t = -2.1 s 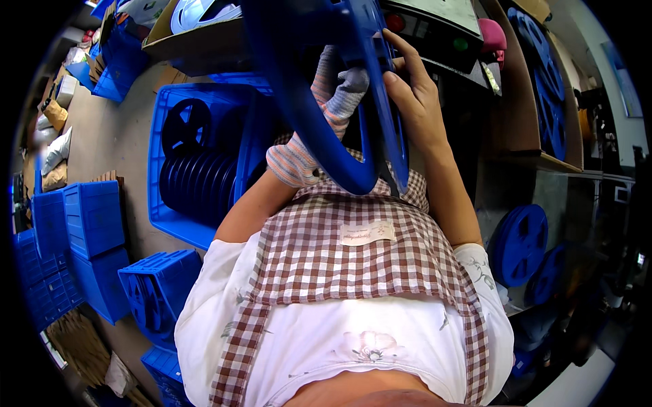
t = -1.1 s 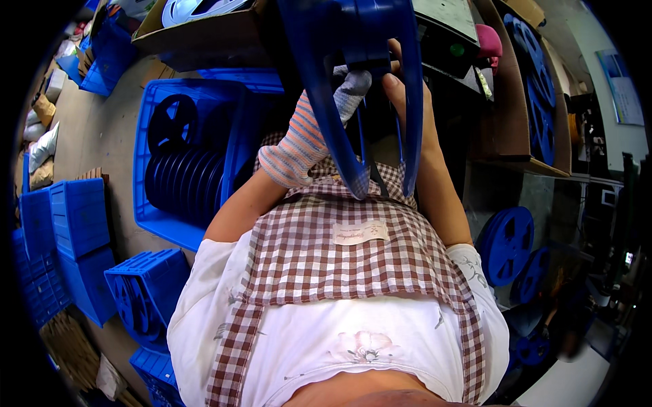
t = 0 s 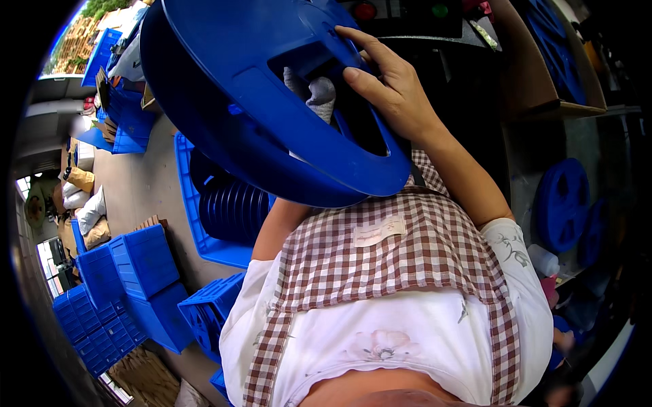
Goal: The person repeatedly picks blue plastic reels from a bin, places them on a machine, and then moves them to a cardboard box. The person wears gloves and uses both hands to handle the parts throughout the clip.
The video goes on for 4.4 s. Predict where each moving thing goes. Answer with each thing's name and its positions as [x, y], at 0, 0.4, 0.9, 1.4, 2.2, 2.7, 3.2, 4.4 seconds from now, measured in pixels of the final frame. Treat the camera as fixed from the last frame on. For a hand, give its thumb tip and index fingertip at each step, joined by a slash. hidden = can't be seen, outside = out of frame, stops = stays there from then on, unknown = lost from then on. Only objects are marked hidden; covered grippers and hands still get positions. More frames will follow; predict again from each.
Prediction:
blue plastic reel: [290, 71] [291, 68] [306, 62] outside outside outside outside outside
left hand: [297, 94]/[276, 67] [324, 89]/[305, 61] [299, 85]/[309, 62] outside outside [290, 38]/[251, 22] [313, 137]/[302, 120] [284, 205]/[280, 200]
right hand: [343, 78]/[342, 33] [343, 76]/[344, 33] [352, 76]/[355, 28] outside unknown

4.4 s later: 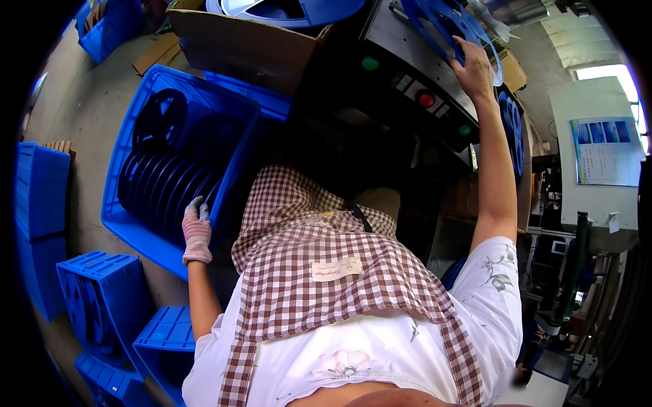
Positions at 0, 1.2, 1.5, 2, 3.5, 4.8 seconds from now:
blue plastic reel: [448, 28] [192, 106] [178, 125] [175, 154] [194, 203] [214, 220]
left hand: [203, 204]/[201, 197] [205, 217]/[195, 208] [209, 218]/[197, 211] [199, 222]/[194, 217] [185, 239]/[185, 232] [227, 178]/[217, 168]
right hand: [453, 54]/[456, 35] [211, 78]/[199, 76] [200, 98]/[190, 98] [196, 118]/[185, 120] [187, 178]/[182, 177] [241, 148]/[234, 145]

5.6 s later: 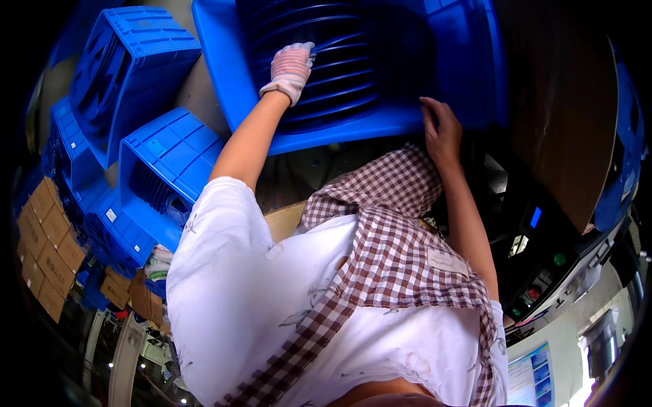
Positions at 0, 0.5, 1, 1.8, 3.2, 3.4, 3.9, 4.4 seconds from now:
left hand: [306, 60]/[310, 45] [284, 33]/[286, 20] [360, 48]/[377, 26] [422, 78]/[415, 63] [407, 63]/[415, 56] [417, 87]/[418, 74] [388, 60]/[391, 54] unknown
right hand: [425, 109]/[422, 99] [426, 108]/[423, 99] [446, 102]/[448, 98] [429, 98]/[434, 97] [451, 195]/[450, 188] [452, 197]/[451, 191] [448, 216]/[448, 209] [454, 244]/[456, 236]

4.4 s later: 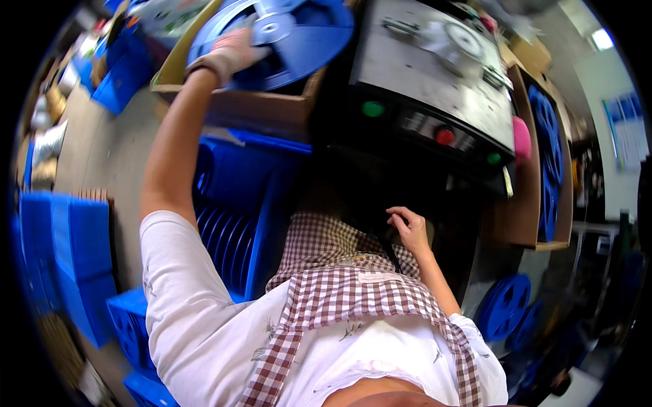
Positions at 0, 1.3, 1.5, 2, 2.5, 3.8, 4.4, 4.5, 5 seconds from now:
blue reel half with hub: [273, 28] hidden hidden hidden hidden [410, 190] [366, 166] [306, 160] [274, 189]
flat blue reel half: hidden [544, 173] [548, 190] [536, 177] [529, 167] [417, 195] [402, 170] [410, 155] [330, 178]
right hand: [394, 214]/[389, 210] [530, 191]/[536, 177] [529, 214]/[537, 199] [540, 198]/[551, 187] [529, 185]/[535, 179] [437, 191]/[396, 179] [400, 187]/[386, 145] [394, 183]/[382, 140] [366, 203]/[368, 155]

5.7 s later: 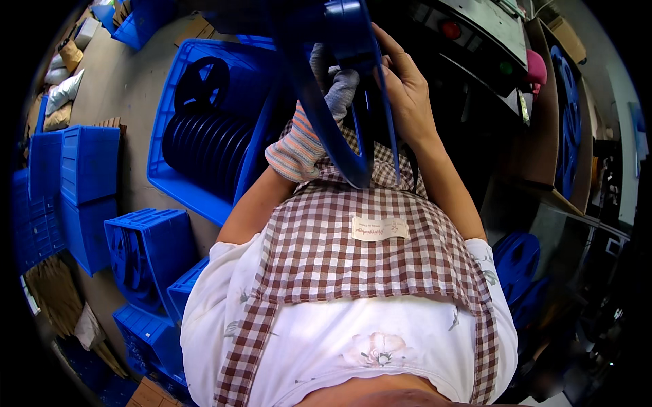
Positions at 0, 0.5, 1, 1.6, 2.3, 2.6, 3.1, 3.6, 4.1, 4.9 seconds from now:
blue reel half with hub: [311, 51] [300, 58] [466, 0] outside stops
flat blue reel half: [377, 51] [362, 46] outside outside outside outside outside outside outside outside
left hand: [351, 81]/[338, 48] [355, 89]/[343, 55] outside outside outside outside [355, 7]/outside [323, 61]/[324, 44] [283, 123]/[284, 112] [289, 117]/[289, 98]
right hand: [371, 69]/[372, 32] [377, 75]/[381, 31] [508, 35]/outside outside outside [538, 28]/[551, 17] [505, 82]/[528, 76] [510, 85]/[525, 84] [523, 16]/[536, 1] [525, 6]/outside

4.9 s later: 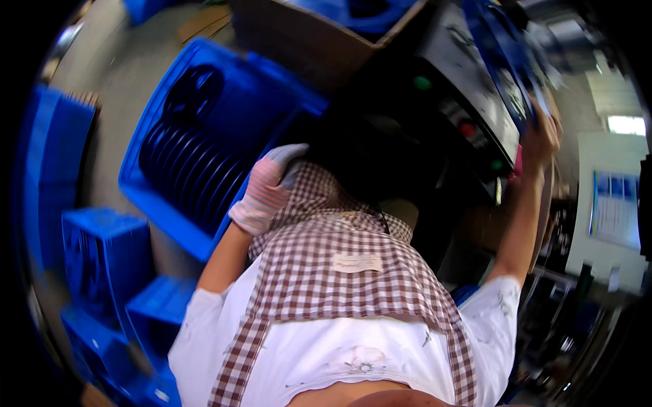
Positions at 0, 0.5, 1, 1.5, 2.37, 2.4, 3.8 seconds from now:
blue reel half with hub: [499, 61] [281, 153] [178, 107] [170, 110] hidden hidden hidden
flat blue reel half: [514, 56] [260, 118] [174, 101] [167, 101] hidden hidden hidden
blue reel half with hub: hidden hidden hidden hidden outside outside [405, 35]
left hand: [297, 167]/[303, 149] [287, 174]/[293, 139] [157, 79]/[165, 68] [144, 95]/[154, 78] [217, 16]/outside [240, 6]/outside [414, 169]/[414, 128]
right hand: [531, 105]/[529, 91] [366, 122]/[324, 110] [381, 99]/[380, 71] [406, 109]/[412, 89] [405, 147]/[412, 125] [407, 148]/[415, 126] [534, 223]/[541, 216]

